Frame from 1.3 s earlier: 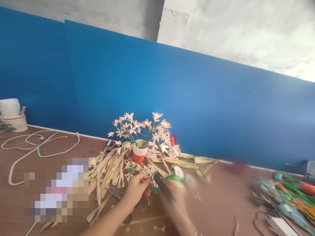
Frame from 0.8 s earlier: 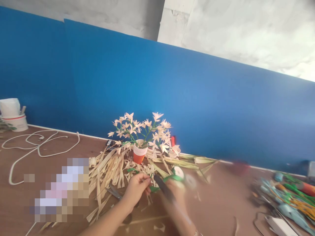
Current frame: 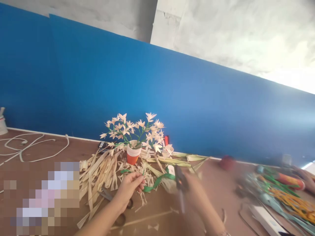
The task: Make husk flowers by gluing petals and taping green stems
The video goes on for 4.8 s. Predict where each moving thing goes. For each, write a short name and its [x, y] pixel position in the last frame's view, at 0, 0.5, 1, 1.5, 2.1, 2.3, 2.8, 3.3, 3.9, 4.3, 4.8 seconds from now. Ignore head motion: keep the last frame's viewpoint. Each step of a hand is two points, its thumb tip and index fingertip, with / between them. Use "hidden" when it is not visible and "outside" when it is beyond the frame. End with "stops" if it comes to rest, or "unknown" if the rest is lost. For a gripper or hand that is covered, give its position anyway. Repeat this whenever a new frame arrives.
black hot glue gun: [181, 180] [188, 190] stops
left hand: [146, 176]/[144, 180] [145, 177]/[144, 177] [144, 176]/[142, 175] [143, 171]/[142, 172] [145, 175]/[143, 177] [145, 175]/[143, 176] [146, 177]/[145, 179] [150, 181]/[147, 183] stops
right hand: [181, 186]/[179, 182] [168, 181]/[164, 179] [146, 182]/[143, 185] [151, 174]/[152, 177] [147, 176]/[149, 180] [147, 177]/[148, 179] [149, 173]/[150, 174] [154, 170]/[154, 173] stops

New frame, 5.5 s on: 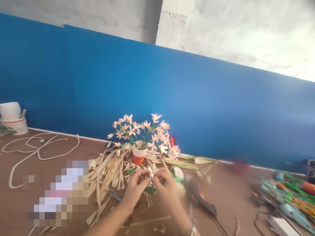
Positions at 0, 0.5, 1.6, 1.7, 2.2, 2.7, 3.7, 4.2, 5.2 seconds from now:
left hand: [151, 178]/[150, 174] [153, 180]/[150, 179] [151, 183]/[147, 184] [151, 182]/[147, 184] [151, 183]/[147, 184] [153, 182]/[150, 174] [145, 169]/[147, 168] [141, 160]/[139, 166] [128, 178]/[135, 178]
right hand: [155, 178]/[153, 179] [154, 180]/[149, 182] [154, 183]/[149, 184] [154, 183]/[149, 184] [153, 182]/[149, 183] [153, 183]/[149, 183] [154, 175]/[155, 178] [159, 180]/[155, 181] [161, 177]/[157, 174]

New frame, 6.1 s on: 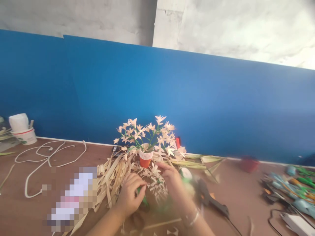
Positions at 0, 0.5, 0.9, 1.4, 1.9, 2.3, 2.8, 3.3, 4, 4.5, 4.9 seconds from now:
small husk flower: [155, 170] [146, 174] [128, 162] [128, 161] [128, 162] [128, 161] [128, 161] [127, 161] [127, 161] [118, 156] [140, 162]
left hand: [144, 186]/[147, 188] [143, 179]/[143, 182] [130, 169]/[130, 169] [129, 170]/[130, 169] [129, 170]/[130, 170] [129, 170]/[130, 170] [129, 170]/[130, 170] [128, 170]/[129, 170] [130, 170]/[130, 169] [121, 161]/[123, 160] [141, 170]/[144, 172]
right hand: [163, 175]/[157, 164] [157, 183]/[150, 168] [152, 193]/[143, 191] [148, 183]/[142, 176] [153, 175]/[149, 170] [152, 177]/[148, 172] [151, 193]/[139, 186] [145, 201]/[138, 206] [142, 197]/[131, 194] [149, 177]/[144, 174] [146, 174]/[143, 170]

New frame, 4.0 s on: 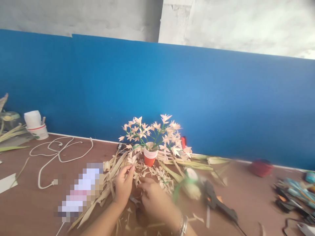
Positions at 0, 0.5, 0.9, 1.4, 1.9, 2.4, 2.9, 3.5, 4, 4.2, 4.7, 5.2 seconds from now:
small husk flower: [132, 159] [122, 154] [144, 161] [155, 168] [162, 160] [162, 170] [155, 173] [157, 174] [152, 175] [153, 173] [149, 171] [145, 167]
left hand: [134, 168]/[134, 167] [126, 159]/[128, 158] [145, 168]/[148, 171] [153, 176]/[154, 178] unknown
right hand: [146, 195]/[136, 192] [154, 176]/[148, 173] [151, 173]/[147, 169] [154, 174]/[155, 176] [164, 168]/[163, 169] [169, 174]/[167, 175] [159, 180]/[159, 181] [152, 182]/[154, 177] [157, 178]/[154, 176] [159, 175]/[155, 172] [149, 176]/[151, 173] [149, 178]/[149, 177]

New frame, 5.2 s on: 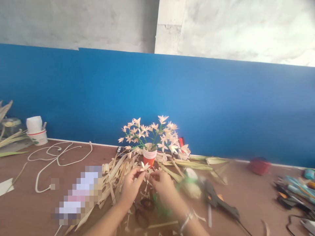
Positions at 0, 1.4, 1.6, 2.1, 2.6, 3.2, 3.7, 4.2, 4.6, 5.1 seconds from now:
black hot glue gun: [214, 198] [210, 194] [208, 180] [170, 191] [169, 193] stops
small husk flower: [145, 167] [154, 173] [153, 172] [154, 173] [159, 175] stops
left hand: [145, 172]/[146, 172] [156, 181]/[153, 181] [156, 181]/[154, 181] [156, 181]/[153, 183] [159, 184]/[156, 187] stops
right hand: [149, 178]/[149, 178] [217, 203]/[215, 196] [208, 190]/[205, 185] [166, 193]/[167, 194] [168, 197]/[171, 201] [168, 196]/[170, 201] [168, 196]/[171, 203] stops

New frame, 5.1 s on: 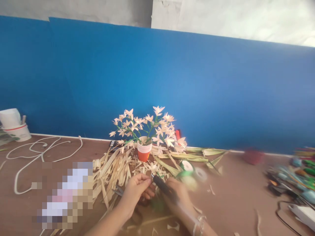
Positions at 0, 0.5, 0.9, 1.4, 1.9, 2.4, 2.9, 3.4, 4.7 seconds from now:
black hot glue gun: [165, 189] [165, 188] [165, 189] [167, 177] [164, 175] [165, 177] [164, 189] stops
small husk flower: [154, 168] [154, 169] [154, 169] [156, 177] [164, 191] [156, 176] [149, 168] [152, 169] [151, 169]
left hand: [154, 179]/[151, 182] [154, 179]/[151, 183] [154, 179]/[151, 182] [156, 186]/[154, 189] [162, 200]/[159, 200] [156, 189]/[153, 192] [150, 176]/[146, 181] stops
right hand: [163, 190]/[166, 198] [164, 190]/[167, 197] [163, 190]/[167, 198] [169, 186]/[168, 173] [169, 188]/[166, 173] [167, 185]/[163, 173] [161, 191]/[160, 191] [160, 190]/[160, 193] [160, 191]/[161, 196]

